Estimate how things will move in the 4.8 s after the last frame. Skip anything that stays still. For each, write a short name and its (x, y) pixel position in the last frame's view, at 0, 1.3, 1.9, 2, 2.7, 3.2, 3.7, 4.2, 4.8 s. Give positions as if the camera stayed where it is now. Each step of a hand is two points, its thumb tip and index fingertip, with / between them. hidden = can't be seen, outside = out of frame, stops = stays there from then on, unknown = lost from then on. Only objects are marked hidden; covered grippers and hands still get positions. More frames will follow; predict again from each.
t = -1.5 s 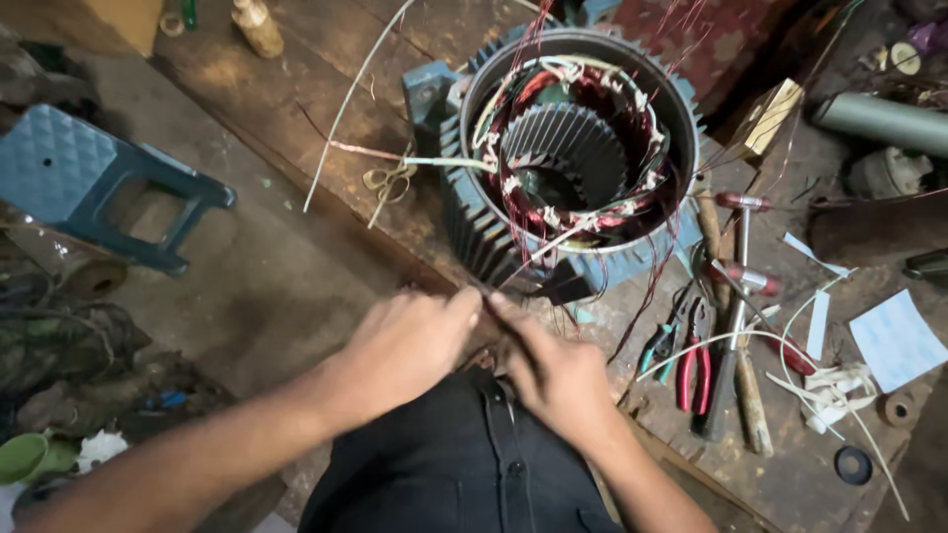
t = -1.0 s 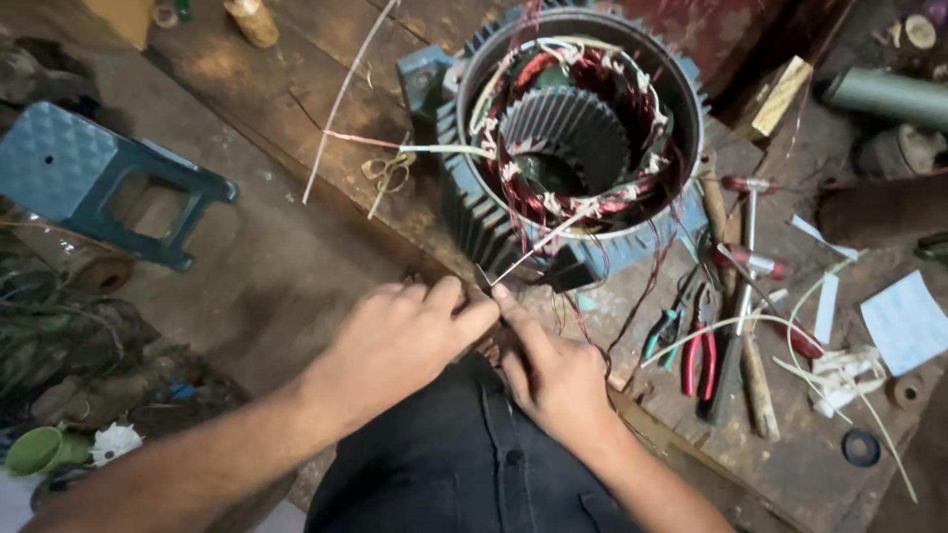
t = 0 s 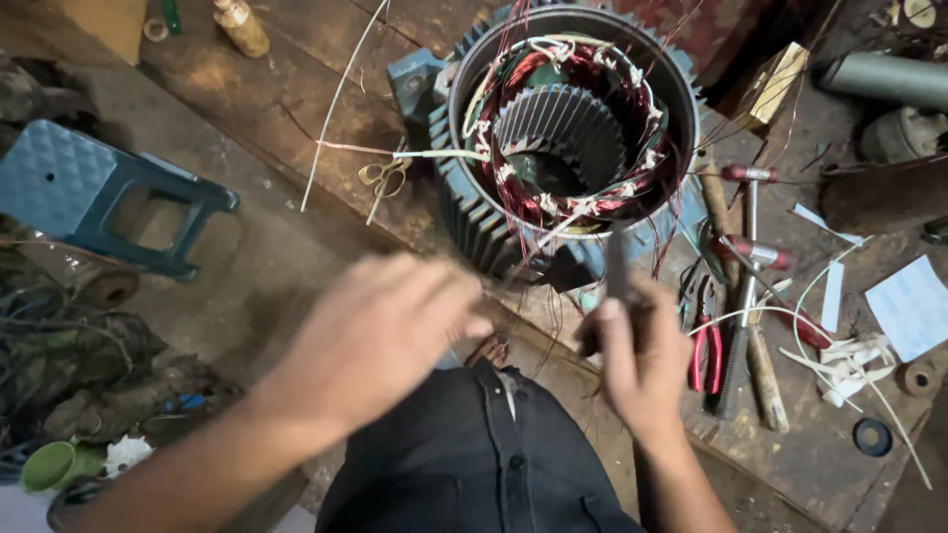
steel knife blade: (616, 266) (478, 425) (545, 300) (538, 263) (488, 305) (485, 283) (502, 265) (520, 247) (556, 263)
left hand: (471, 319)/(469, 281) (544, 213)/(531, 173) (460, 301)/(473, 299) (455, 306)/(469, 303) (472, 307)/(471, 301) (443, 321)/(475, 282) (449, 318)/(463, 295) (449, 316)/(474, 290) (467, 275)/(484, 258)
right hand: (599, 310)/(609, 278) (504, 380)/(498, 349) (547, 320)/(564, 307) (540, 306)/(559, 304) (510, 330)/(518, 315) (524, 336)/(509, 270) (521, 345)/(504, 278) (521, 322)/(523, 253) (569, 302)/(586, 245)

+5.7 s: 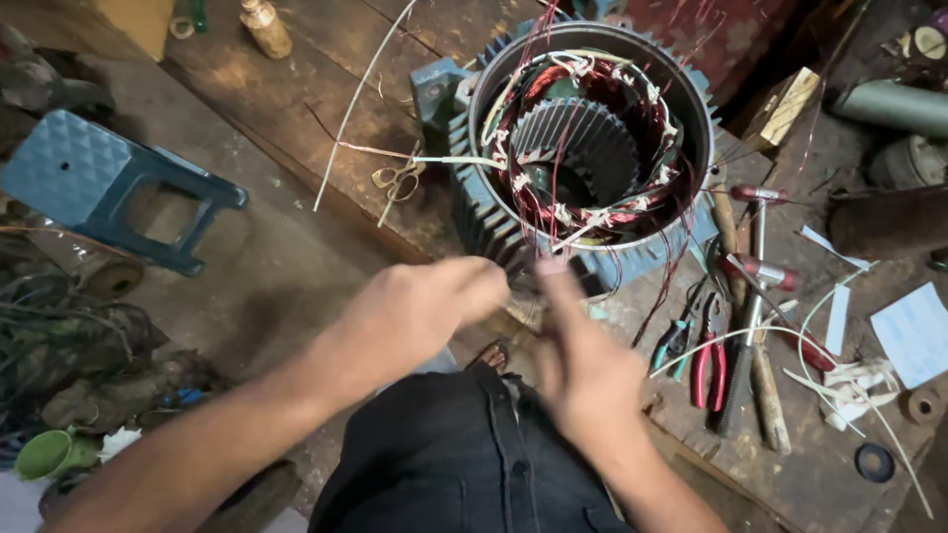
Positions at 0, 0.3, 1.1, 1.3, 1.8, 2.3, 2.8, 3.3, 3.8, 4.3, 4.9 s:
steel knife blade: (539, 262) (498, 284) (500, 282) (512, 274) (547, 250) (563, 268) (531, 255) (556, 263) (551, 261) (546, 259) (635, 267)
left hand: (475, 308)/(490, 289) (471, 323)/(480, 302) (466, 326)/(487, 295) (477, 325)/(485, 291) (472, 331)/(489, 305) (494, 297)/(499, 291) (482, 333)/(490, 301) (493, 309)/(506, 290) (486, 330)/(497, 298) (485, 326)/(495, 310) (492, 325)/(515, 284)
right hand: (547, 326)/(562, 259) (528, 341)/(522, 278) (526, 344)/(516, 279) (528, 334)/(527, 269) (536, 330)/(543, 263) (574, 314)/(590, 258) (542, 326)/(546, 262) (568, 324)/(587, 265) (527, 338)/(529, 277) (542, 319)/(552, 259) (611, 310)/(622, 275)

